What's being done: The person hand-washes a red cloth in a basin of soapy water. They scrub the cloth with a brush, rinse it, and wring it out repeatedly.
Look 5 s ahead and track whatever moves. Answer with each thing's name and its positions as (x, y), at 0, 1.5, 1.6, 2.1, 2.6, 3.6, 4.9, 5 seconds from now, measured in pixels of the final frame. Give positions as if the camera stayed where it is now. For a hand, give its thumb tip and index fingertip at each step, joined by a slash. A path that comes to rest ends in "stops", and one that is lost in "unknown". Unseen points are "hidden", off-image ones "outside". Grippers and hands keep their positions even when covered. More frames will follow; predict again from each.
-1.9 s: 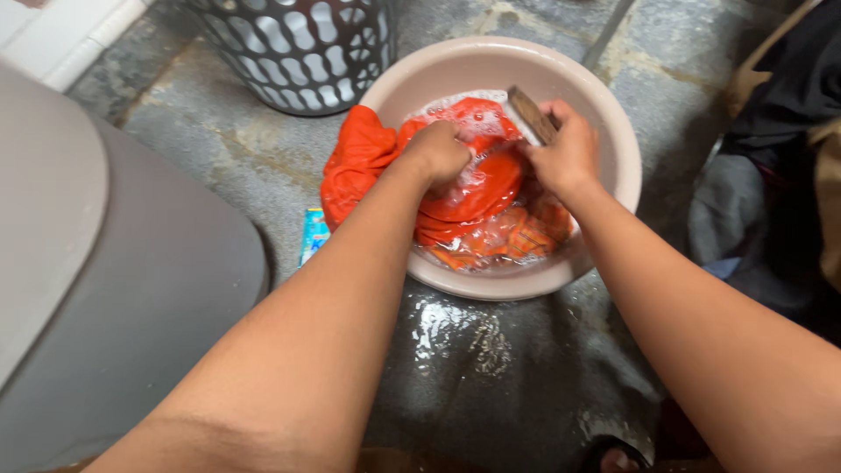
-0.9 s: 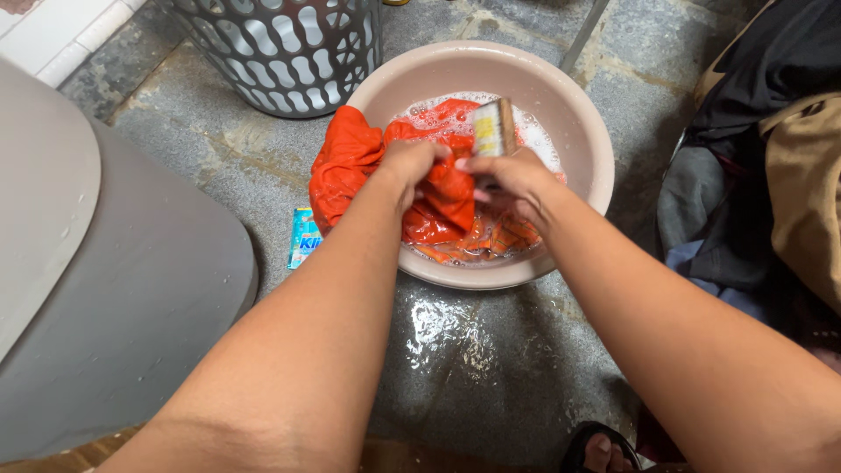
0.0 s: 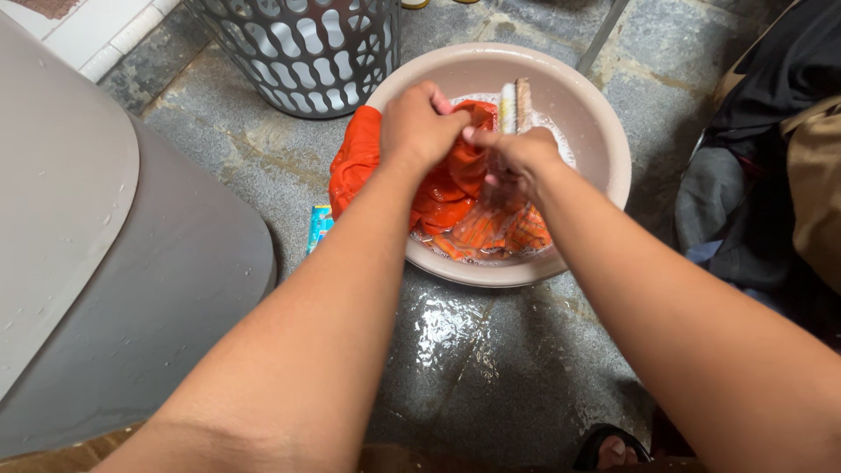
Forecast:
red cloth: (447, 177) (414, 158) (398, 165) (404, 167) (422, 164) (380, 201) (401, 178) (404, 174)
wooden scrub brush: (516, 108) (434, 131) (412, 145) (417, 145) (448, 147) (363, 154) (443, 190) (447, 167)
left hand: (465, 118)/(442, 119) (395, 137)/(424, 139) (384, 138)/(415, 135) (376, 138)/(405, 125) (386, 143)/(425, 141) (357, 185)/(362, 172) (356, 191)/(350, 172) (364, 162)/(349, 145)
right hand: (474, 134)/(493, 146) (429, 147)/(422, 114) (420, 158)/(411, 122) (423, 157)/(402, 125) (445, 158)/(438, 126) (388, 173)/(369, 137) (441, 186)/(438, 164) (450, 150)/(446, 137)

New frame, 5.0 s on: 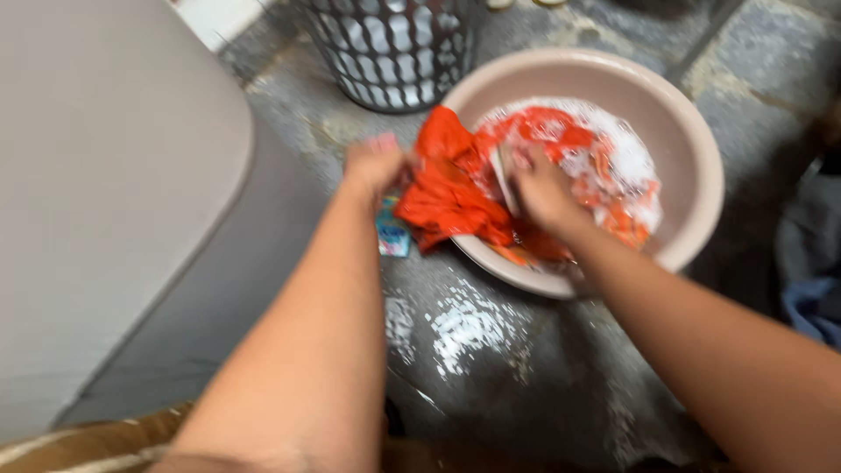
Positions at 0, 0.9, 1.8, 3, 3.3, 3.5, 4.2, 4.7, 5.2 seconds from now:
red cloth: (460, 181) (498, 178) (447, 203) (434, 194) (442, 185) (429, 204) (444, 191) (510, 156) (479, 184)
wooden scrub brush: (506, 177) (575, 119) (473, 158) (448, 163) (472, 185) (423, 151) (478, 193) (604, 103) (490, 178)
left hand: (422, 166)/(409, 148) (493, 135)/(483, 139) (423, 169)/(424, 172) (402, 179)/(405, 178) (402, 182)/(404, 180) (403, 183)/(406, 180) (405, 177)/(408, 179) (513, 73)/(501, 51) (468, 190)/(449, 173)
right hand: (512, 160)/(507, 148) (547, 134)/(550, 127) (457, 170)/(459, 125) (441, 176)/(434, 141) (476, 187)/(472, 164) (433, 165)/(431, 134) (472, 187)/(470, 173) (580, 96)/(590, 86) (487, 151)/(488, 157)

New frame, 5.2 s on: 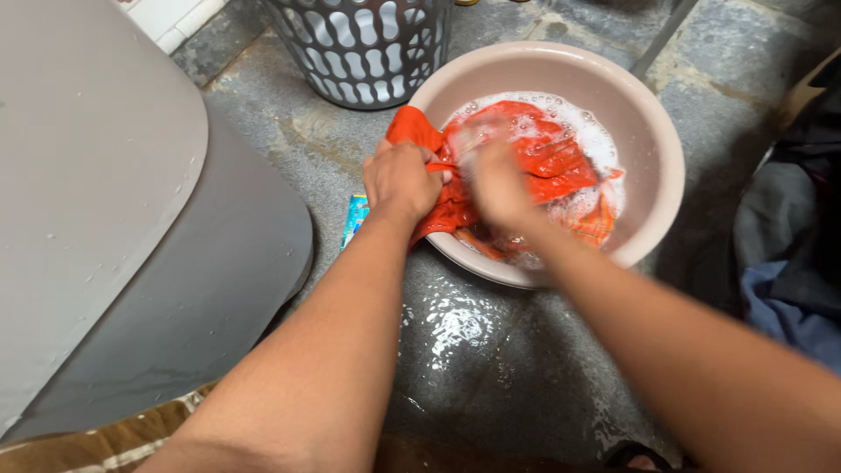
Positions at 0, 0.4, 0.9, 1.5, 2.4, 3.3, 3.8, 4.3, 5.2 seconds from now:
red cloth: (463, 171) (480, 175) (488, 175) (511, 176) (510, 156) (453, 175) (460, 176) (475, 173) (478, 181)
wooden scrub brush: (473, 164) (557, 155) (589, 165) (596, 147) (650, 96) (467, 176) (483, 180) (529, 199) (574, 190)
left hand: (451, 177)/(432, 161) (444, 190)/(433, 173) (451, 160)/(446, 159) (547, 115)/(538, 125) (507, 45)/(509, 30) (423, 196)/(403, 170) (435, 190)/(415, 164) (452, 181)/(445, 170) (471, 151)/(459, 149)
right hand: (469, 136)/(471, 143) (541, 161)/(570, 160) (562, 180)/(571, 182) (567, 141)/(563, 129) (613, 122)/(642, 103) (460, 184)/(462, 170) (479, 191)/(481, 172) (505, 208)/(512, 216) (543, 189)/(544, 193)

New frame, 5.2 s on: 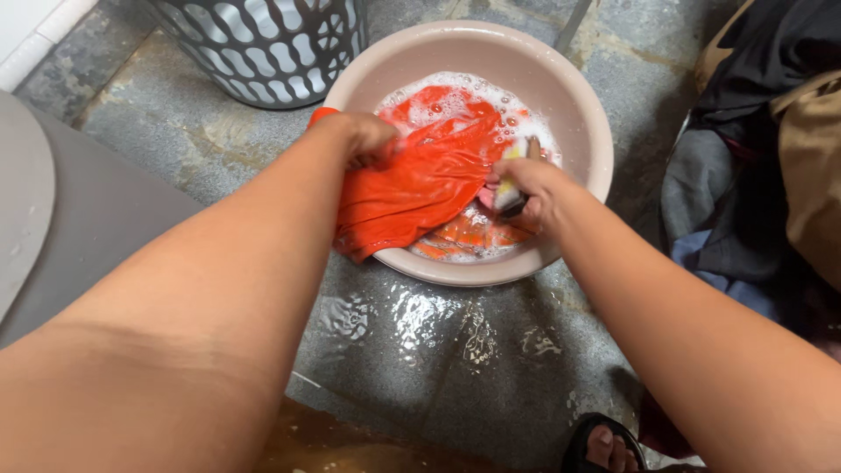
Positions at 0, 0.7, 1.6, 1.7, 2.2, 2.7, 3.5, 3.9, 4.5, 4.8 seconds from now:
red cloth: (420, 173) (421, 181) (421, 166) (418, 164) (430, 184) (404, 188) (417, 181) (416, 181) stops
wooden scrub brush: (515, 173) (519, 172) (515, 168) (506, 159) (481, 165) (444, 170) (482, 144) (485, 158) (463, 162) (492, 132)
left hand: (410, 143)/(398, 142) (416, 140)/(425, 152) (389, 97)/(388, 97) (387, 77)/(385, 72) (403, 207)/(396, 181) (381, 204)/(375, 164) (371, 186)/(367, 183) (362, 180)/(358, 179) stops
right hand: (485, 175)/(487, 179) (490, 189)/(501, 174) (487, 190)/(502, 188) (484, 189)/(497, 189) (460, 165)/(463, 162) (444, 180)/(441, 170) (470, 158)/(483, 131) (488, 183)/(482, 148) (472, 199)/(461, 152) (479, 147)/(494, 117)

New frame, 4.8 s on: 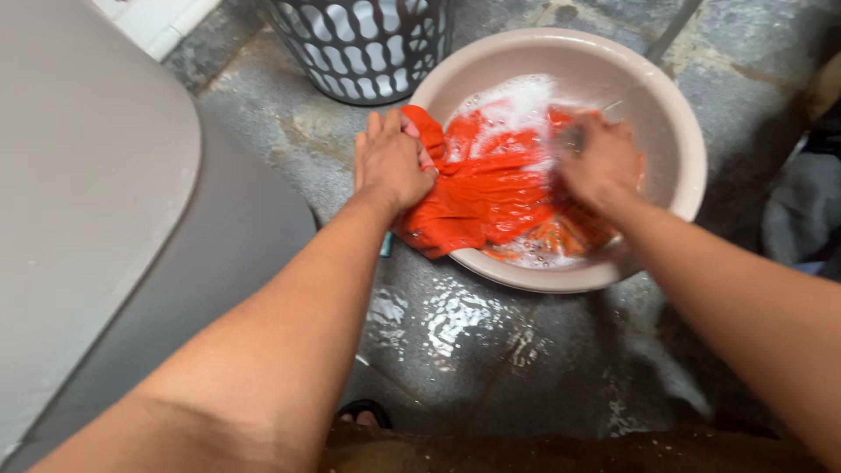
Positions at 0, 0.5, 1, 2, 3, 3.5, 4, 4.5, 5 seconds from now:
red cloth: (480, 184) (499, 183) (462, 191) (470, 170) (462, 183) (456, 193) (461, 204) (454, 202) (462, 209)
wooden scrub brush: (569, 139) (593, 146) (522, 187) (583, 112) (504, 157) (508, 149) (463, 131) (470, 167) (427, 136)
left hand: (431, 173)/(426, 174) (465, 186)/(457, 180) (421, 144)/(416, 110) (405, 120)/(351, 121) (427, 117)/(402, 101) (397, 124)/(379, 106) (440, 188)/(435, 114) (420, 156)/(416, 128) (429, 171)/(416, 127)
right hand: (554, 154)/(572, 124) (582, 155)/(598, 137) (520, 209)/(520, 198) (554, 117)/(591, 90) (506, 127)/(491, 152) (495, 152)/(506, 127) (461, 160)/(462, 130) (464, 171)/(471, 143) (435, 154)/(438, 111)

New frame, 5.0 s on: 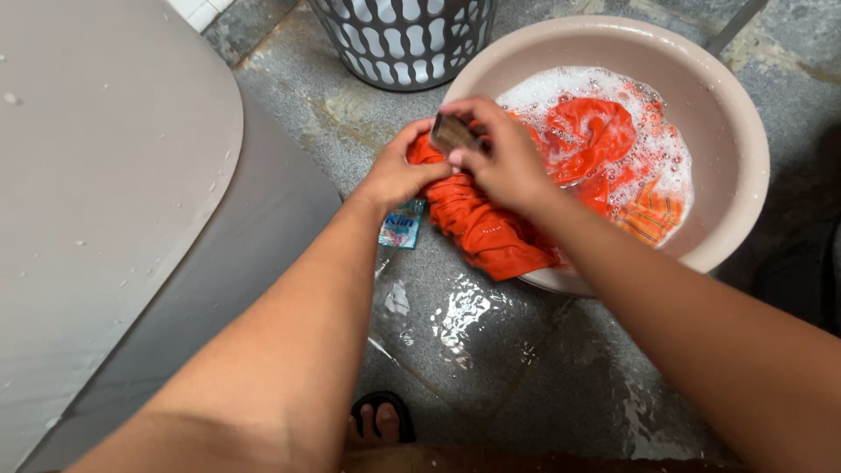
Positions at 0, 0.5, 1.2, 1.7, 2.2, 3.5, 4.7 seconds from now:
red cloth: (486, 210) (482, 210) (477, 213) (468, 208) (470, 220) (481, 218) (479, 219)
wooden scrub brush: (453, 135) (478, 162) (473, 154) (465, 150) (470, 156) (470, 139) (483, 173)
right hand: (461, 154)/(466, 109) (477, 175)/(476, 137) (466, 152)/(475, 124) (465, 160)/(476, 145) (467, 152)/(480, 134) (468, 151)/(482, 113) (471, 158)/(474, 148)

